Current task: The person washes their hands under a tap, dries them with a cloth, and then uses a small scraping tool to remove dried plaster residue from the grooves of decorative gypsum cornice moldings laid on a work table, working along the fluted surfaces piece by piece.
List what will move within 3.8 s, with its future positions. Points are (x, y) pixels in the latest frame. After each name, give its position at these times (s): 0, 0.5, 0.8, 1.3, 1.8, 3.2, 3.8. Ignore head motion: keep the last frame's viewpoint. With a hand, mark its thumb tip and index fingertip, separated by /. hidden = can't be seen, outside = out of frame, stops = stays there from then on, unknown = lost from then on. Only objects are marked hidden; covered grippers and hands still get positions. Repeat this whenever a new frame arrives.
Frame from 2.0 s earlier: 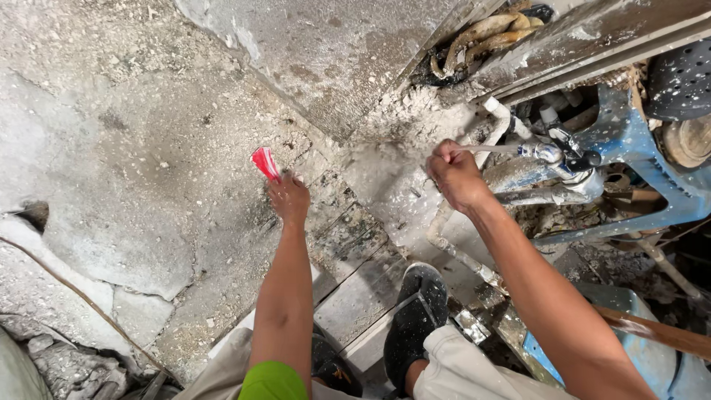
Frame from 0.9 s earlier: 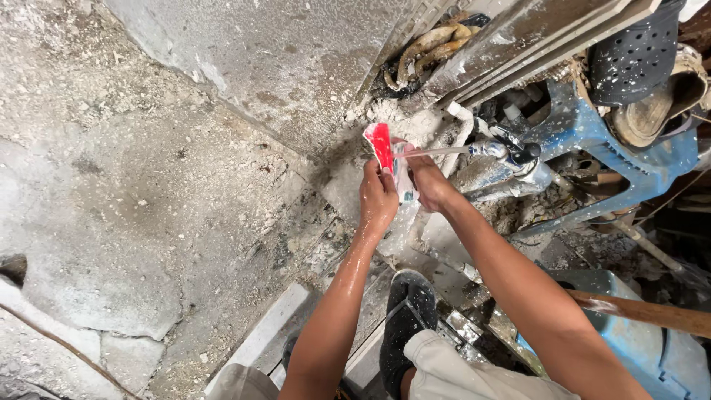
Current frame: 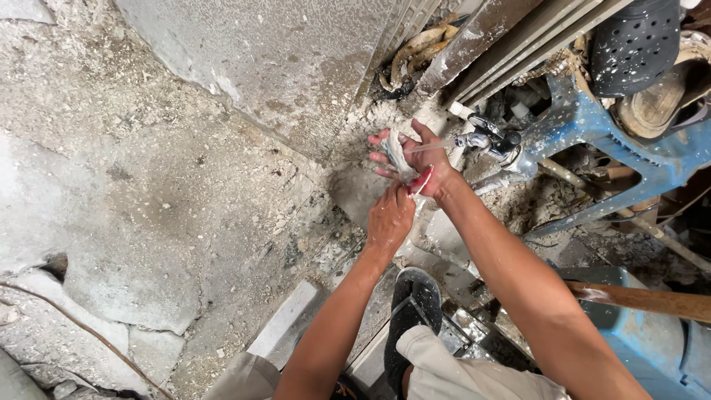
red plastic scraper: (421, 180) (401, 148) (379, 142) (413, 164) (368, 134) (407, 145) (389, 134)
blue plastic scraper: (398, 156) (408, 184) (414, 187) (405, 157) (407, 183) (429, 135) (420, 149)
left hand: (408, 197)/(403, 188) (397, 182)/(388, 160) (383, 167)/(373, 147) (408, 181)/(401, 171) (371, 146)/(364, 144) (408, 160)/(400, 154) (390, 144)/(388, 141)
right hand: (413, 121)/(382, 135) (419, 144)/(388, 155) (402, 156)/(391, 167) (416, 111)/(385, 133) (386, 173)/(383, 177) (422, 131)/(415, 118) (425, 143)/(420, 132)

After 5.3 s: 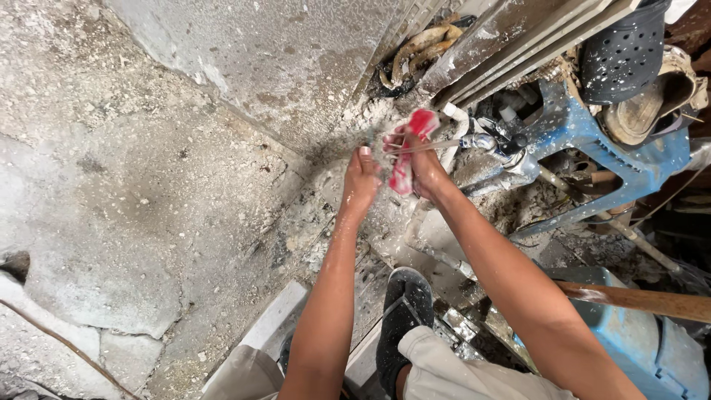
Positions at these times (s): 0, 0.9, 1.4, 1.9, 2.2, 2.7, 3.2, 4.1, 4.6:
red plastic scraper: (410, 150) (417, 143) (400, 145) (406, 189) (406, 188) (395, 166) (410, 139) (417, 161) (412, 123)
blue plastic scraper: (366, 147) (385, 148) (410, 177) (386, 150) (398, 150) (392, 152) (381, 152) (398, 142) (406, 114)
left hand: (363, 148)/(366, 139) (390, 161)/(388, 158) (410, 184)/(405, 182) (384, 155)/(380, 147) (395, 158)/(389, 149) (392, 158)/(389, 151) (385, 154)/(380, 146) (406, 139)/(392, 120) (416, 129)/(404, 105)
right hand: (405, 117)/(389, 125) (426, 133)/(407, 107) (381, 136)/(379, 109) (395, 146)/(379, 157) (398, 138)/(371, 159) (399, 132)/(385, 141) (405, 123)/(387, 116) (431, 126)/(396, 136) (420, 128)/(392, 115)

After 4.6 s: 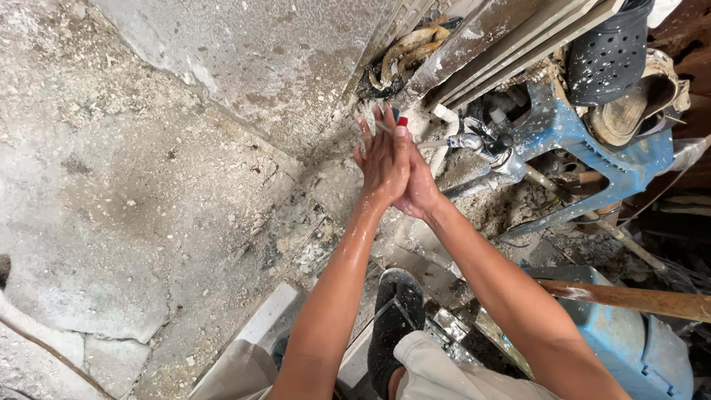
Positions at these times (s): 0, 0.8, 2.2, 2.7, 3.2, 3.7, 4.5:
red plastic scraper: (402, 123) (419, 123) (226, 132) hidden hidden hidden hidden
blue plastic scraper: (396, 114) hidden (221, 183) hidden hidden hidden hidden
left hand: (406, 129)/(394, 105) (428, 184)/(411, 148) (334, 207)/(242, 196) unknown
right hand: (409, 129)/(383, 116) (410, 114)/(397, 135) (331, 212)/(330, 219) unknown

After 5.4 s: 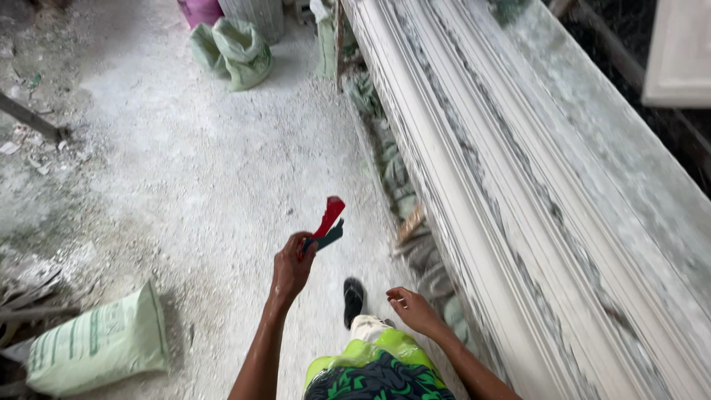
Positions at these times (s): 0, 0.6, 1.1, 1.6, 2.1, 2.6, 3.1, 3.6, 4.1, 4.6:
red plastic scraper: (329, 218) (323, 123) (376, 38) outside outside stops
blue plastic scraper: (328, 237) (330, 148) (365, 64) outside outside stops
pale grey cloth: hidden outside outside outside outside outside (322, 33) (278, 30) (249, 6) outside
left hand: (314, 242)/(308, 233) (318, 161)/(320, 155) (350, 71)/(358, 72) (347, 37)/(349, 43) (379, 20)/(386, 26) outside outside outside/(257, 5) outside outside
right hand: (391, 298)/(388, 292) (336, 165)/(335, 173) (372, 88)/(374, 90) outside/(437, 6) outside outside (303, 70)/(310, 95) (315, 47)/(331, 64) (318, 23)/(326, 37) (300, 26)/(308, 37)

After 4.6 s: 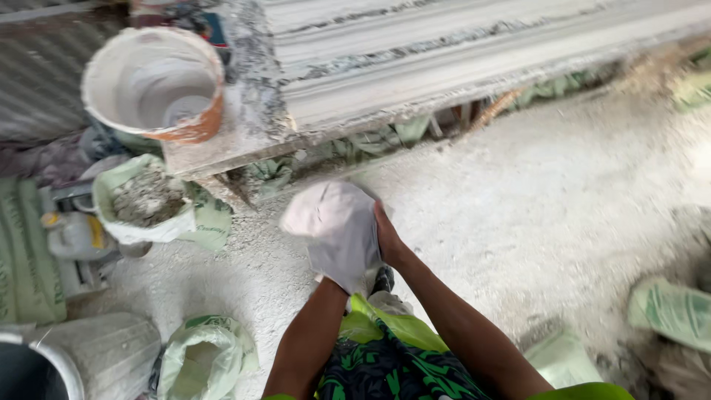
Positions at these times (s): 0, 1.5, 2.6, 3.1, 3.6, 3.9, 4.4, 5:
pale grey cloth: (337, 233) (349, 259) (309, 191) outside outside outside hidden hidden
left hand: (387, 187)/(402, 195) (391, 254)/(401, 254) (347, 184)/(343, 160) outside outside outside (221, 58)/(201, 54) (144, 146)/(132, 155)
right hand: (379, 194)/(351, 198) (389, 299)/(390, 273) (348, 235)/(310, 184) outside outside outside (297, 63)/(286, 67) (256, 64)/(246, 70)

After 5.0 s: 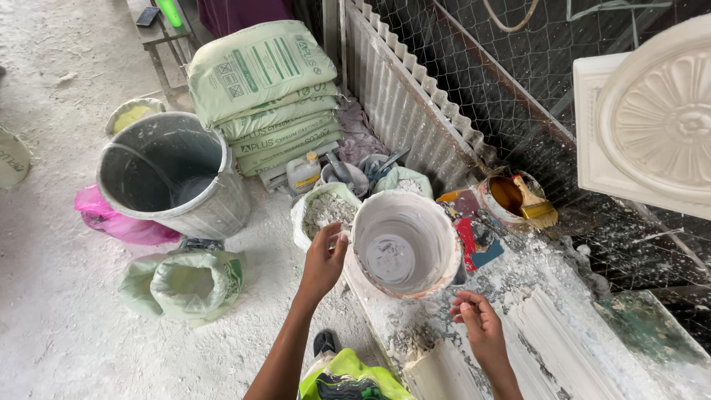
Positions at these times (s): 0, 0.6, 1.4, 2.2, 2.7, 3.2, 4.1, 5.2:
plaster-coated orange bucket: (404, 244) (408, 247) (409, 247) (372, 260) (367, 264) (372, 264) (358, 221) (371, 180)
grey rectangular scraper: (452, 265) (452, 265) (452, 265) (452, 265) (452, 265) (452, 265) (452, 265) (382, 197)
left hand: (346, 236)/(341, 225) (347, 249)/(344, 245) (363, 237)/(357, 245) (326, 263)/(329, 266) (320, 265)/(319, 277) (331, 263)/(328, 273) (311, 252)/(306, 256) (336, 210)/(331, 218)
right hand: (464, 306)/(457, 295) (462, 289)/(466, 277) (469, 269)/(460, 269) (443, 267)/(427, 267) (441, 270)/(426, 272) (444, 278)/(428, 276) (459, 290)/(460, 286) (388, 214)/(393, 213)

